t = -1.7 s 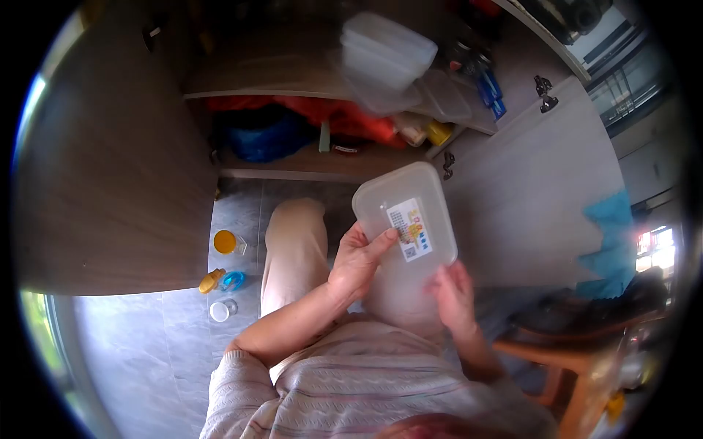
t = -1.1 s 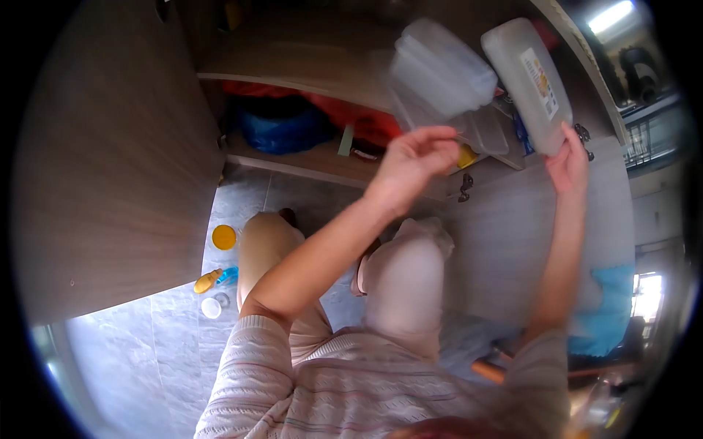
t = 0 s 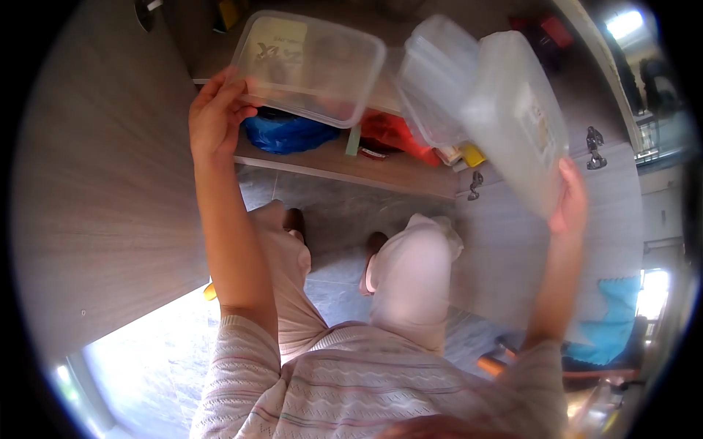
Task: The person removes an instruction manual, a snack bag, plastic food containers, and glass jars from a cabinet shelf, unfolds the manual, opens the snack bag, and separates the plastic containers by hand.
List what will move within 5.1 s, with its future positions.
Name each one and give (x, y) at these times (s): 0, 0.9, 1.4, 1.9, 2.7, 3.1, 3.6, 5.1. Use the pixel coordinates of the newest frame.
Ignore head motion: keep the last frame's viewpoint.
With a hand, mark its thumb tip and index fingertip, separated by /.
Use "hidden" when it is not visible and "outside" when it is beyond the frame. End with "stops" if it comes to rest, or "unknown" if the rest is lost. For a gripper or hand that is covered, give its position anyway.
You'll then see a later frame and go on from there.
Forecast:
translucent plastic container with white label: (518, 123) (478, 134) (485, 131) (516, 68) (474, 61) (472, 62) (474, 59) outside
clear shallow container with yellowish label: (308, 68) (457, 127) (458, 129) hidden hidden hidden hidden hidden
stack of clear plastic containers: (437, 82) (437, 82) (437, 82) (437, 82) (437, 82) (437, 82) (437, 82) (265, 44)
left hand: (239, 81)/(237, 69) (408, 116)/(418, 90) (459, 143)/(441, 90) (469, 10)/(450, 23) (435, 16)/(411, 32) (430, 17)/(420, 35) (398, 97)/(393, 103) (251, 78)/(241, 75)
right hand: (564, 161)/(547, 142) (526, 171)/(519, 154) (540, 162)/(526, 146) (559, 91)/(539, 85) (520, 72)/(510, 83) (518, 72)/(508, 83) (542, 65)/(517, 66) outside

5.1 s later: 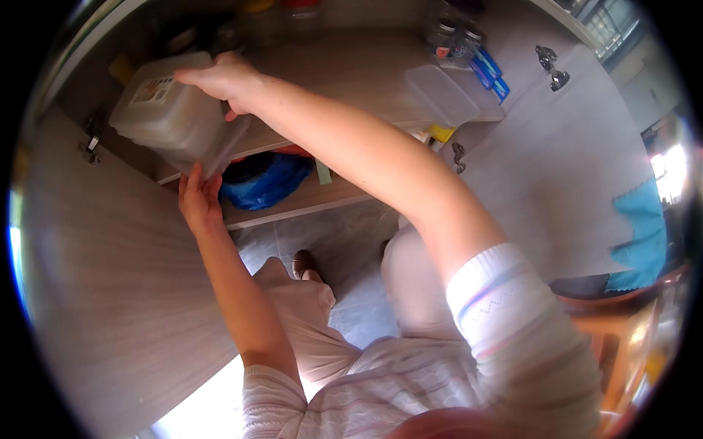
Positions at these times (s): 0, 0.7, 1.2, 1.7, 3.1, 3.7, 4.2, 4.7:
translucent plastic container with white label: (163, 99) (538, 260) (582, 346) (574, 367) (532, 365) (524, 343) stops
stack of clear plastic containers: (192, 132) (494, 251) (560, 309) (549, 325) (511, 349) (503, 331) (501, 336) (501, 336)
left hand: (196, 164)/(190, 162) (457, 259)/(439, 209) (543, 320)/(551, 274) (537, 341)/(549, 298) (515, 346)/(519, 333) (519, 329)/(520, 320) (549, 314)/(550, 305) (512, 390)/(521, 386)
right hand: (176, 79)/(205, 79) (569, 282)/(542, 245) (593, 348)/(588, 324) unknown

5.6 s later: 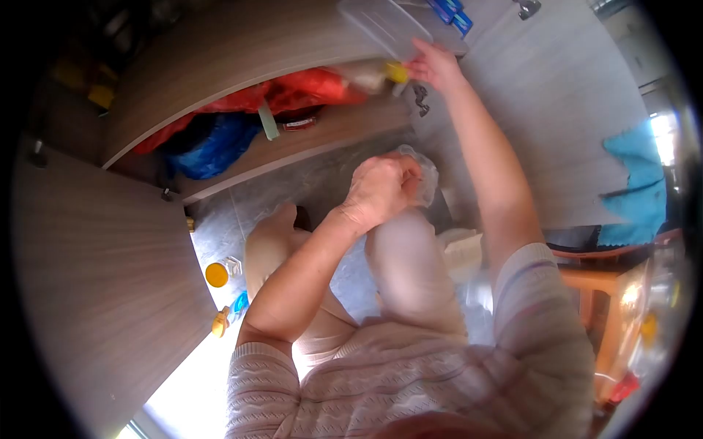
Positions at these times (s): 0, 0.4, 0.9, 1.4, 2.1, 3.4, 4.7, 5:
clear rectangular plastic lid: (384, 26) (487, 239) (512, 296) (525, 290) hidden hidden hidden hidden
glass jar with silver lid: hidden hidden hidden outside outside (356, 49) (385, 236) (210, 361)
glass jar with silver lid: hidden hidden hidden outside hidden outside (450, 134) (227, 268)
left hand: (409, 181)/(412, 174) (406, 198)/(408, 186) (435, 210)/(434, 199) (419, 201)/(420, 188) (389, 177)/(391, 170) (372, 99)/(343, 70) (432, 214)/(407, 156) (253, 331)/(204, 309)
right hand: (415, 41)/(416, 46) (511, 255)/(504, 253) (507, 313)/(502, 312) (490, 255)/(486, 258) outside outside (433, 126)/(425, 104) (246, 254)/(221, 225)

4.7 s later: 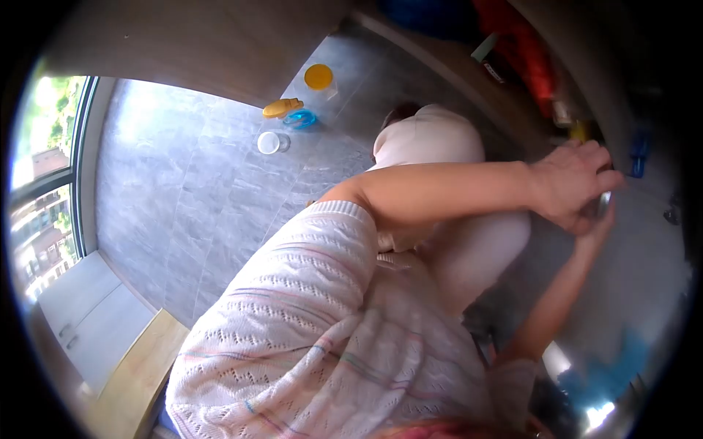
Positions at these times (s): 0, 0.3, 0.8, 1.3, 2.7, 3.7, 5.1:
glass jar with silver lid: (580, 198) (380, 94) (259, 185) (265, 190) (255, 194) hidden hidden
glass jar with silver lid: (603, 204) (465, 76) (324, 131) (321, 137) (293, 175) hidden hidden
left hand: (582, 222)/(613, 183) (418, 130)/(405, 66) (268, 185)/(259, 166) (265, 197)/(255, 178) (297, 172)/(303, 169) (576, 115)/(581, 105) (569, 161)/(574, 157)
right hand: (596, 189)/(601, 175) (459, 88)/(481, 55) (325, 129)/(325, 97) (316, 134)/(321, 107) (324, 120)/(329, 102) (564, 331)/(563, 303) (547, 381)/(547, 371)

